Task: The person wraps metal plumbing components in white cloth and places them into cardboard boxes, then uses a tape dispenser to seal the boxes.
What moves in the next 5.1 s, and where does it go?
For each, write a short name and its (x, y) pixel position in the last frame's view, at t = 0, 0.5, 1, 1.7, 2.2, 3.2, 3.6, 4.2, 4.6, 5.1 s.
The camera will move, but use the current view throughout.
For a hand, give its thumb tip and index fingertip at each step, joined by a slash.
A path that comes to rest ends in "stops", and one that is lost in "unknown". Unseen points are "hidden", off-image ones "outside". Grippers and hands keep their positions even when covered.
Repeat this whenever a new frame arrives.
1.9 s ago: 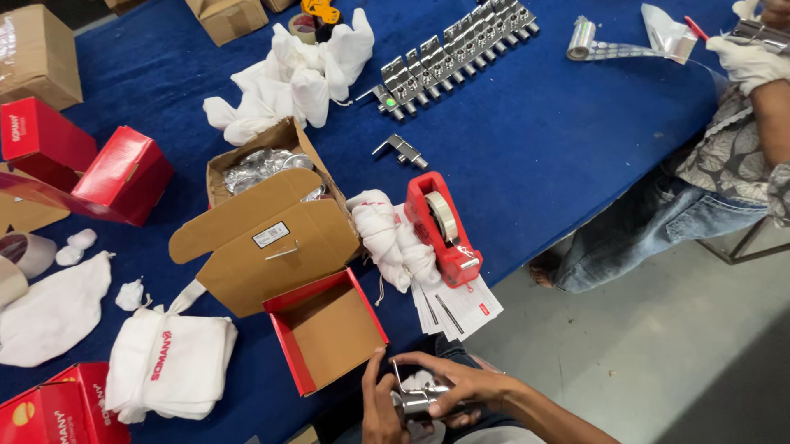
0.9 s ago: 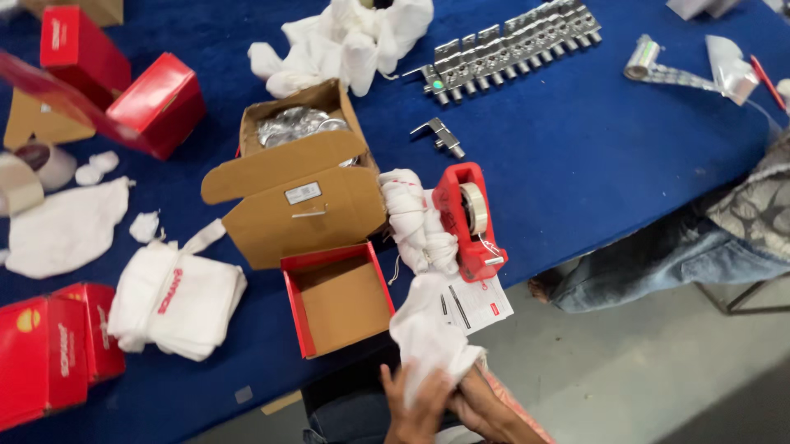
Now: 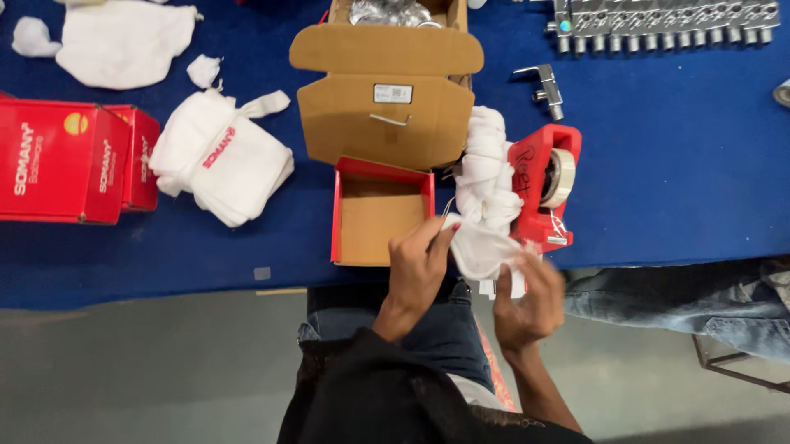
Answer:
white drawstring cloth pouch: (484, 250) (488, 258) (474, 261) (528, 320) (432, 282) (445, 273) (529, 137) (515, 159) stops
bundle of white cloth pouches: (225, 157) (225, 157) (225, 157) (225, 157) (225, 157) (225, 157) (225, 157) (219, 174) (253, 212) (253, 212)
chrome angle valve: (546, 89) (546, 89) (546, 89) (546, 89) (546, 89) (546, 89) (546, 89) (546, 89) (528, 87) (544, 231)
white drawstring cloth pouch: hidden hidden hidden hidden hidden hidden hidden (146, 164) (149, 85) (443, 299)
left hand: (452, 227)/(451, 226) (446, 217)/(445, 220) (550, 294)/(548, 290) (511, 282)/(510, 289) (441, 259)/(430, 246) (423, 247)/(435, 209) (275, 200)/(249, 173) (76, 162)/(84, 144) (42, 37)/(54, 54) (428, 298)/(406, 279)
right hand: (491, 264)/(504, 249) (549, 287)/(545, 298) outside/(742, 341) (784, 280)/(718, 283) (586, 165)/(564, 193) (481, 270)/(476, 281) (525, 165)/(529, 166) (539, 87)/(539, 73) (515, 103)/(523, 92) (519, 211)/(521, 188)

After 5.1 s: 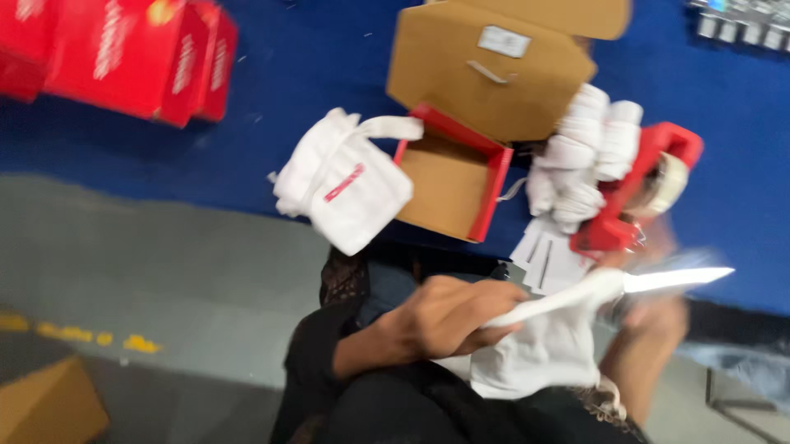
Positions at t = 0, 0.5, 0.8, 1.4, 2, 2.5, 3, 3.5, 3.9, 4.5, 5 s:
bundle of white cloth pouches: (343, 180) (363, 152) (311, 61) (330, 71) stops
chrome angle valve: (667, 276) (519, 382) (540, 380) (581, 376) (622, 373) (635, 416) (567, 395) (528, 373) hidden hidden hidden
white drawstring cloth pouch: (543, 339) (516, 329) (562, 306) (606, 303) (553, 391) (544, 339) (544, 331) (532, 316) (509, 305) stops
left hand: (524, 329)/(507, 303) (362, 196)/(364, 161) (336, 137)/(329, 98) (543, 319)/(569, 306) (504, 406)/(509, 393) (524, 345)/(524, 327) (507, 315)/(516, 308) (526, 359)/(551, 336) (502, 364)/(549, 335) (490, 333)/(526, 297) (571, 352)/(571, 341)
right hand: (636, 238)/(649, 212) (512, 307)/(507, 287) (547, 301)/(541, 283) (598, 299)/(583, 280) (636, 371)/(605, 321) (612, 442)/(590, 376) (542, 368)/(544, 354) (514, 378)/(517, 348) (532, 337)/(523, 317) (557, 340)/(560, 333) (643, 404)/(617, 414)

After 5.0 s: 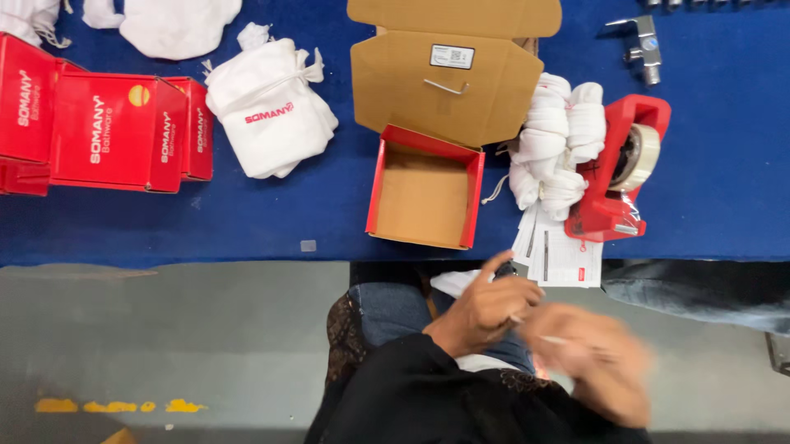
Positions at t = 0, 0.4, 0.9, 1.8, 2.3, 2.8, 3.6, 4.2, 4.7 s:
white drawstring cloth pouch: (459, 284) (520, 310) (561, 337) (502, 301) (475, 268) (480, 279) (479, 219) (474, 243) (476, 289)
left hand: (530, 319)/(526, 309) (513, 298)/(528, 290) (541, 299)/(550, 309) (497, 305)/(509, 294) (463, 245)/(457, 236) (471, 243)/(458, 209) (499, 217)/(487, 175) (495, 249)/(493, 218) (485, 258)/(477, 239)
right hand: (577, 344)/(564, 362) (707, 333)/(649, 337) outside (582, 330)/(575, 350) (470, 312)/(479, 305) (547, 251)/(538, 258) (589, 161)/(564, 173) (671, 225)/(638, 226) (637, 339)/(601, 330)

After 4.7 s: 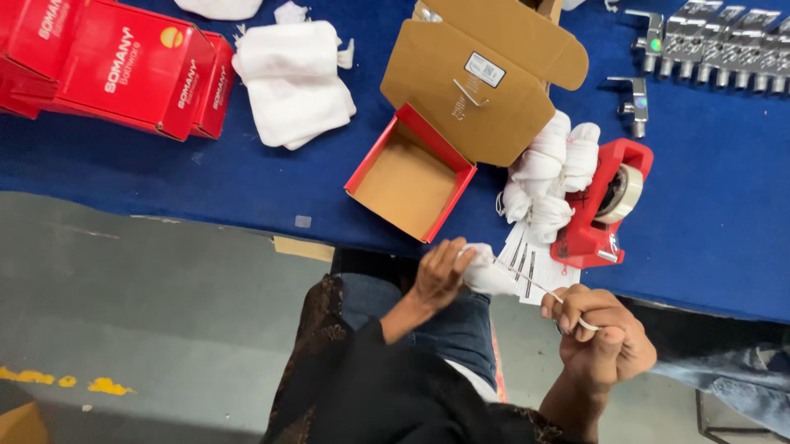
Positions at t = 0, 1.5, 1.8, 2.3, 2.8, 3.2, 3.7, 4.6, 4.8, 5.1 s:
bundle of white cloth pouches: (294, 83) (294, 83) (294, 83) (294, 83) (280, 91) (270, 69) (342, 130) (275, 113) (270, 104) (273, 99)
white drawstring cloth pouch: (489, 273) (479, 250) (610, 113) (558, 98) stops
white drawstring cloth pouch: hidden hidden hidden hidden hidden hidden hidden (605, 289) (500, 299) (544, 303)
left hand: (474, 267)/(473, 245) (443, 275)/(440, 231) (394, 256)/(388, 224) (306, 136)/(297, 113) (230, 88)/(231, 75) (228, 51)/(227, 40) (341, 131)/(348, 113) (289, 121)/(260, 101) (375, 182)/(340, 125) (487, 293)/(490, 261)
right hand: (622, 337)/(587, 332) (520, 276)/(517, 287) (600, 142)/(596, 143) (565, 109)/(573, 104) (524, 276)/(519, 266) (457, 282)/(453, 261) (390, 225)/(438, 164) (573, 272)/(569, 252) (526, 264)/(541, 259) (513, 275)/(524, 263)

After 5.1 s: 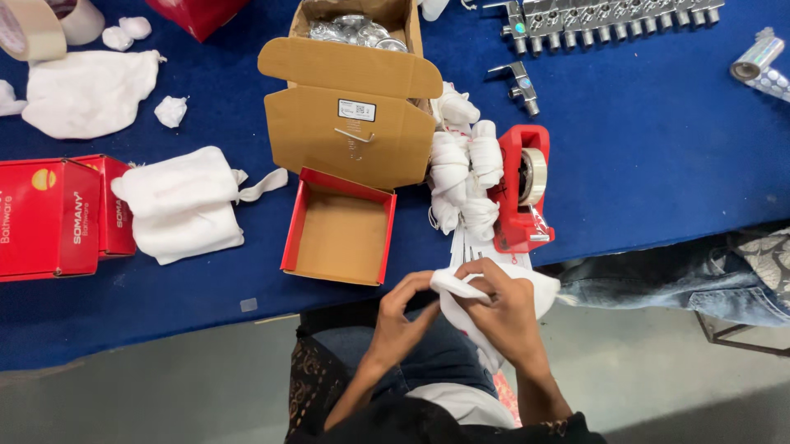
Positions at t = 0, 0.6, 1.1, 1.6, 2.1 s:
white drawstring cloth pouch: (494, 302) (516, 309) (431, 255) (418, 246) (439, 289)
chrome angle valve: (521, 84) (521, 84) (511, 76) (547, 124) (522, 317)
left hand: (443, 310)/(437, 278) (471, 344)/(479, 305) (413, 296)/(408, 274) (399, 299)/(400, 282) (409, 326)/(424, 309)
right hand: (455, 288)/(461, 274) (508, 274)/(495, 263) (512, 100)/(516, 71) (544, 146)/(545, 131) (548, 325)/(516, 297)

